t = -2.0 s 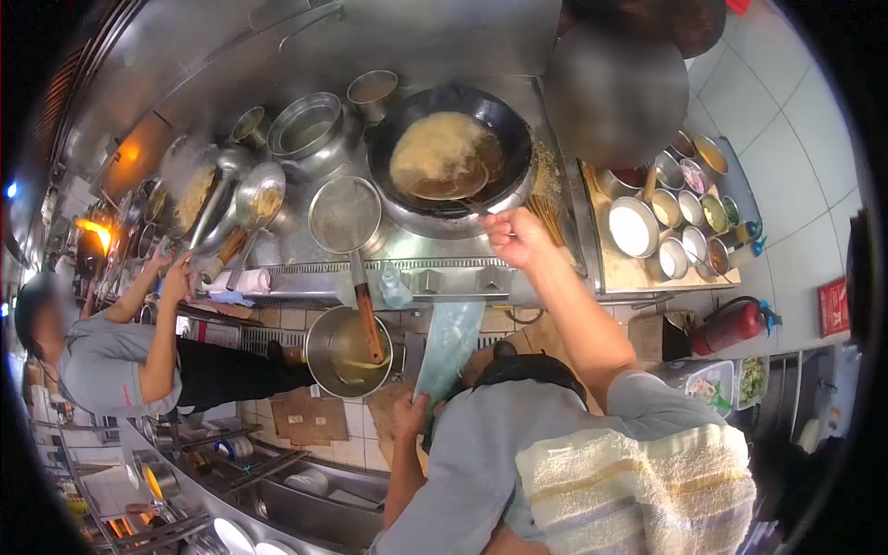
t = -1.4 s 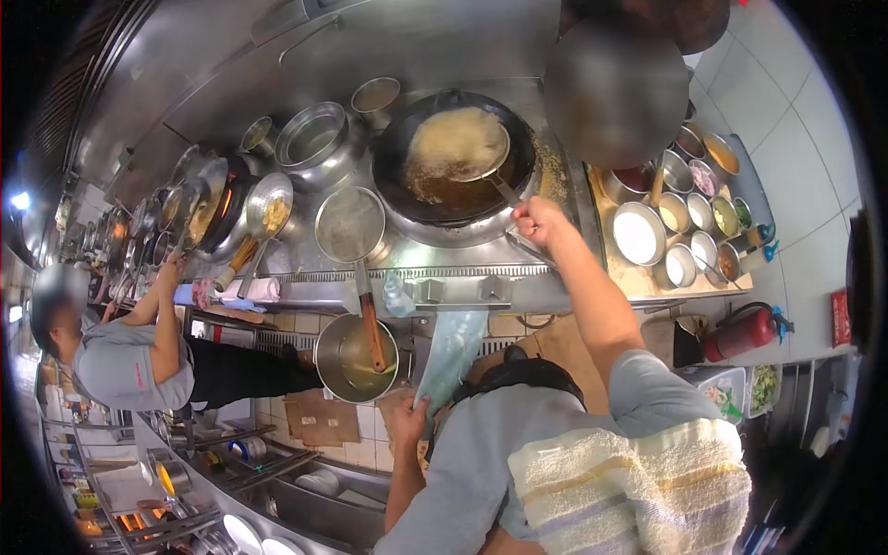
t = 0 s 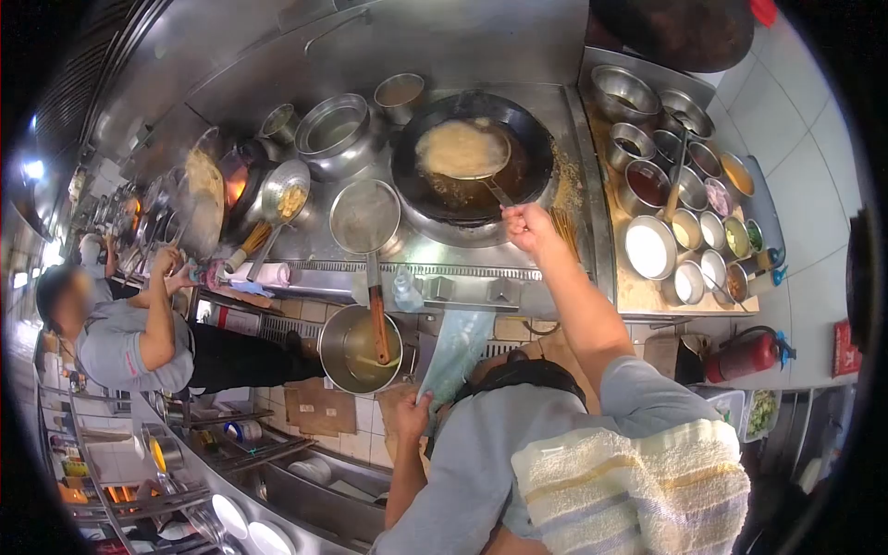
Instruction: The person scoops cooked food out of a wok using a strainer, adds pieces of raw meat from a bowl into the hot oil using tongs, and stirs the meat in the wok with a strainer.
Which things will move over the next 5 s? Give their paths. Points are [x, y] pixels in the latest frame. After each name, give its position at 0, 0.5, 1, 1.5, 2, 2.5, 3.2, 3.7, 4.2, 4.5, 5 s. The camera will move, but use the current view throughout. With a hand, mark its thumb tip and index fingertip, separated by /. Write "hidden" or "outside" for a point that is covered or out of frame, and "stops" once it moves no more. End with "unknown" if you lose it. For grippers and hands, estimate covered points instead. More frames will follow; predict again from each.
wire mesh strainer with metal handle: [475, 153] [466, 152] [480, 169] [442, 167] [426, 166] [345, 199] [330, 248] [354, 265] [306, 500] outside outside
light blue cloth: [457, 354] [459, 355] [460, 354] [459, 354] [455, 353] [455, 353] [466, 356] [478, 344] [469, 330] stops
batch of fried meat pieces: [461, 148] [461, 148] [466, 167] [438, 164] [418, 158] [347, 194] [335, 248] [350, 276] [305, 497] outside outside
left hand: [427, 393]/[430, 402] [432, 392]/[432, 401] [431, 393]/[432, 402] [431, 396]/[430, 404] [417, 400]/[417, 410] [406, 400]/[407, 409] [416, 423]/[415, 422] [471, 452]/[470, 452] [445, 521]/[447, 518] outside outside
right hand: [510, 212]/[504, 207] [516, 214]/[512, 209] [536, 233]/[535, 229] [504, 234]/[502, 228] [493, 256]/[486, 247] [416, 279]/[417, 275] [408, 304]/[410, 298] [433, 287]/[419, 289] [440, 478]/[420, 478] outside outside

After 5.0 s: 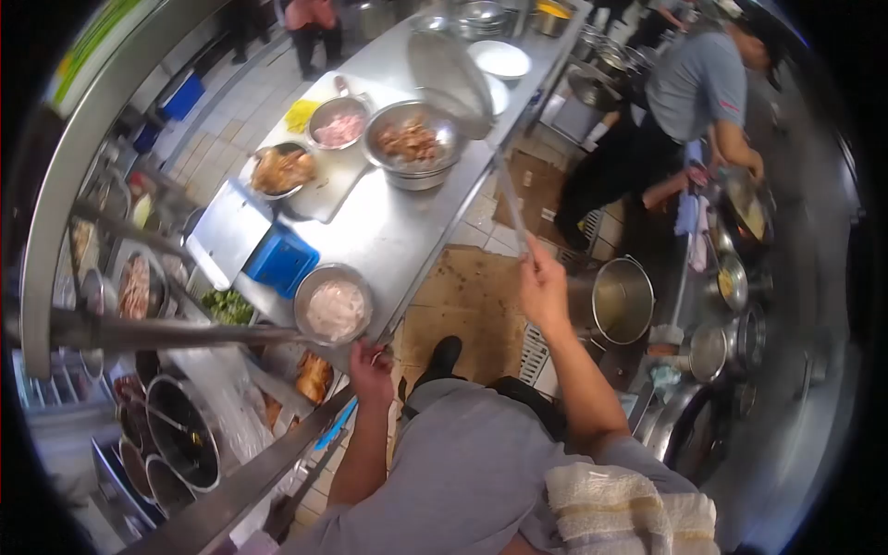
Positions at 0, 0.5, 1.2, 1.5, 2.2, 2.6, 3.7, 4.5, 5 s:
wire mesh strainer with metal handle: [451, 86] [547, 146] [695, 547] outside stops
steel bowl of raw meat: [334, 305] [334, 305] [641, 340] [667, 373] [640, 339] [637, 333] [631, 352] [645, 402] [633, 415]
long metal tongs: [623, 488] [623, 488] [623, 488] [623, 488] [623, 488] [623, 488] [623, 488] [631, 483] [628, 517]
left hand: [355, 344]/[366, 344] [346, 336]/[352, 333] [637, 370]/[638, 360] [666, 401]/[666, 390] [646, 368]/[645, 362] [644, 369]/[645, 363] [641, 393]/[642, 380] [641, 425]/[641, 418] [621, 435]/[622, 424]
right hand: [526, 260]/[525, 238] [589, 327]/[586, 317] outside outside [590, 430]/[587, 426] [590, 438]/[587, 437] [599, 441]/[597, 435] [631, 496]/[629, 516] [626, 524]/[626, 537]

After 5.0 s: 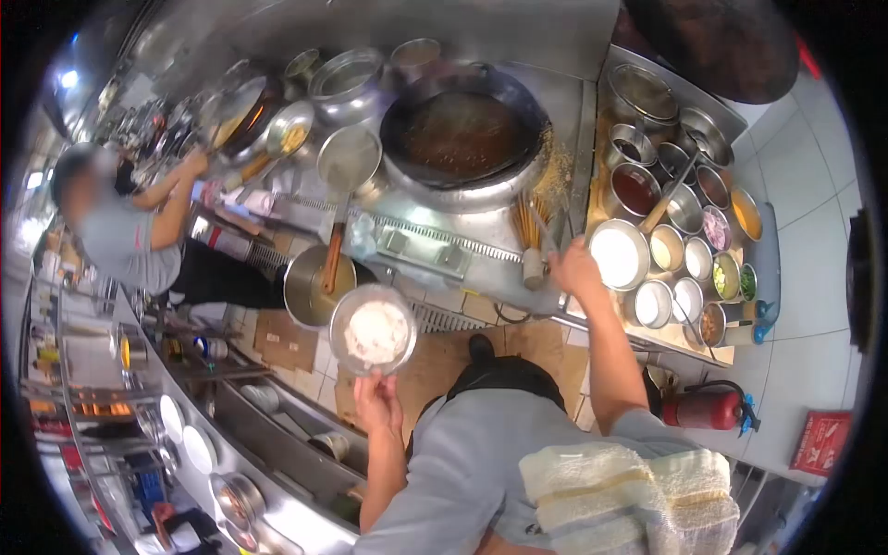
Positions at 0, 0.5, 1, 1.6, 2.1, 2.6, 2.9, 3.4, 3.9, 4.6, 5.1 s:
steel bowl of raw meat: [373, 330] [425, 380] [459, 404] [487, 413] [486, 408] [497, 408] [495, 414] [493, 416] [492, 418] [498, 417] [482, 418]
long metal tongs: [555, 239] [509, 394] [508, 415] [564, 426] [552, 403] [584, 414] [571, 414] [561, 421] [579, 418] [559, 424] [570, 425]
left hand: [374, 374]/[368, 367] [425, 416]/[422, 418] [458, 433]/[456, 426] [484, 443]/[484, 432] [491, 435]/[488, 433] [496, 436]/[495, 427] [495, 444]/[494, 435] [495, 445]/[494, 441] [493, 448]/[491, 440] [501, 450]/[500, 448] [484, 448]/[483, 449]
right hand: [555, 257]/[585, 238] [544, 441]/[533, 404] [536, 459]/[537, 433] [610, 468]/[607, 439] [584, 451]/[591, 422] [630, 458]/[629, 428] [613, 460]/[613, 433] [606, 466]/[607, 441] [626, 461]/[622, 438] [603, 467]/[604, 446] [618, 481]/[620, 455]

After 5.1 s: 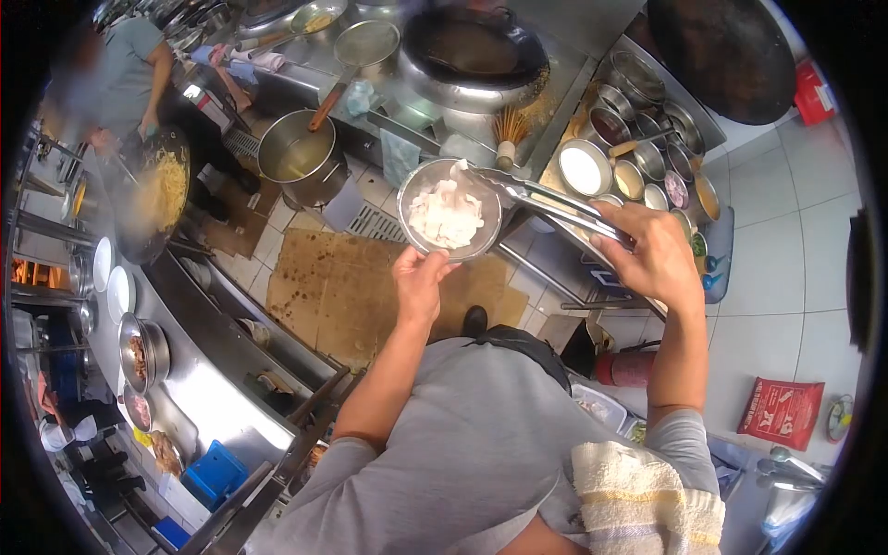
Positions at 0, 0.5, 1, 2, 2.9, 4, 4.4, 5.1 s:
steel bowl of raw meat: [450, 210] [435, 209] [415, 206] [393, 125] [378, 73] [372, 77] [368, 77] [382, 89]
long metal tongs: [544, 203] [526, 207] [508, 204] [468, 81] [534, 44] [431, 2] [458, 29] [391, 47]
left hand: [442, 251]/[441, 251] [426, 251]/[426, 247] [405, 250]/[405, 247] [380, 159]/[377, 156] [367, 94]/[367, 89] [358, 102]/[360, 98] [354, 100]/[356, 96] [355, 112]/[361, 107]
right hand: [603, 241]/[602, 209] [574, 243]/[573, 211] [561, 241]/[559, 207] [517, 117]/[517, 96] [542, 60]/[555, 65] [480, 6]/outside [484, 34]/[487, 33] [447, 30]/[428, 24]

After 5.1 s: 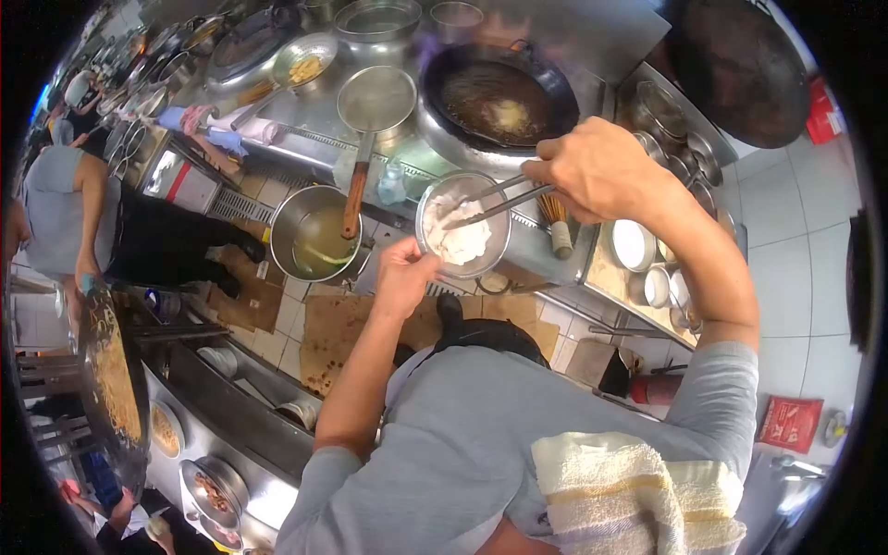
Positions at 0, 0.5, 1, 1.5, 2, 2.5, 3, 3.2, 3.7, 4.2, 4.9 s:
steel bowl of raw meat: [463, 223] [467, 179] [446, 202] [449, 230] [476, 199] [467, 180] [466, 181] [468, 179] [494, 144] [500, 130] [504, 140]
long metal tongs: [499, 200] [562, 90] [501, 74] [506, 194] [585, 117] [588, 74] [536, 185] [565, 161] [601, 83] [595, 86] [570, 106]
left hand: [436, 259]/[440, 250] [453, 211]/[454, 204] [434, 238]/[433, 231] [431, 269]/[433, 260] [465, 233]/[464, 228] [458, 218]/[456, 211] [457, 219]/[456, 212] [460, 216]/[459, 208] [492, 174]/[491, 170] [498, 155]/[496, 154] [501, 165]/[501, 165]
right hand: [580, 189]/[548, 167] [639, 111]/[623, 84] [526, 93]/[534, 88] [583, 196]/[560, 165] [654, 135]/[642, 114] [619, 96]/[621, 85] [618, 190]/[596, 165] [640, 176]/[620, 148] [651, 101]/[642, 83] [620, 104]/[618, 94] [623, 111]/[614, 99]

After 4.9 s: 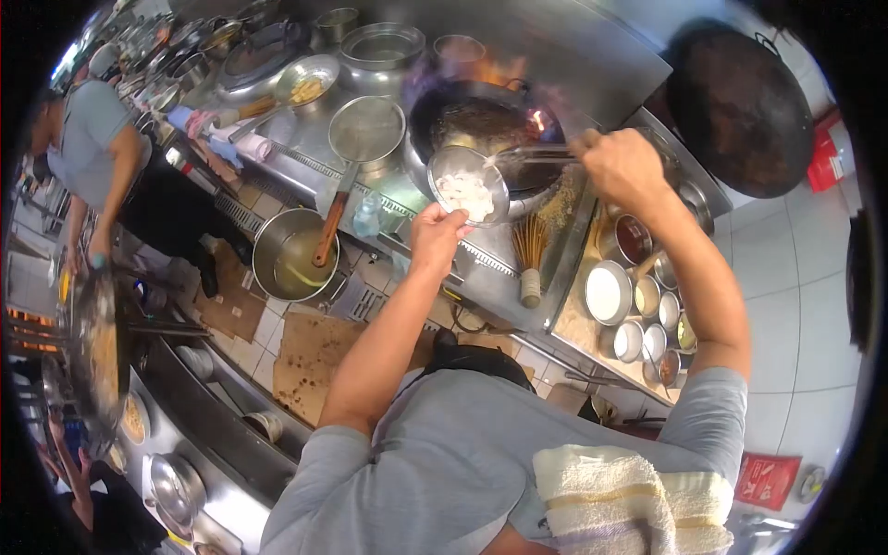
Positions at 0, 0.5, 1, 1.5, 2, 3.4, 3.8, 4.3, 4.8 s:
steel bowl of raw meat: [468, 186] [432, 201] [447, 209] [446, 204] [441, 213] [431, 210] [450, 217] [440, 206] [432, 213]
long metal tongs: [534, 154] [582, 139] [504, 220] [565, 157] [559, 151] [565, 144] [520, 193] [546, 158] [539, 180]
left hand: [462, 212]/[462, 211] [423, 232]/[422, 232] [437, 246]/[437, 244] [437, 237]/[436, 236] [430, 245]/[430, 241] [422, 245]/[422, 239] [440, 249]/[435, 255] [435, 235]/[433, 232] [425, 245]/[421, 248]
right hand: [591, 160]/[583, 147] [608, 160]/[612, 153] [575, 230]/[560, 210] [605, 175]/[603, 160] [603, 172]/[596, 148] [615, 161]/[609, 137] [583, 208]/[568, 183] [584, 171]/[586, 158] [601, 186]/[587, 156]

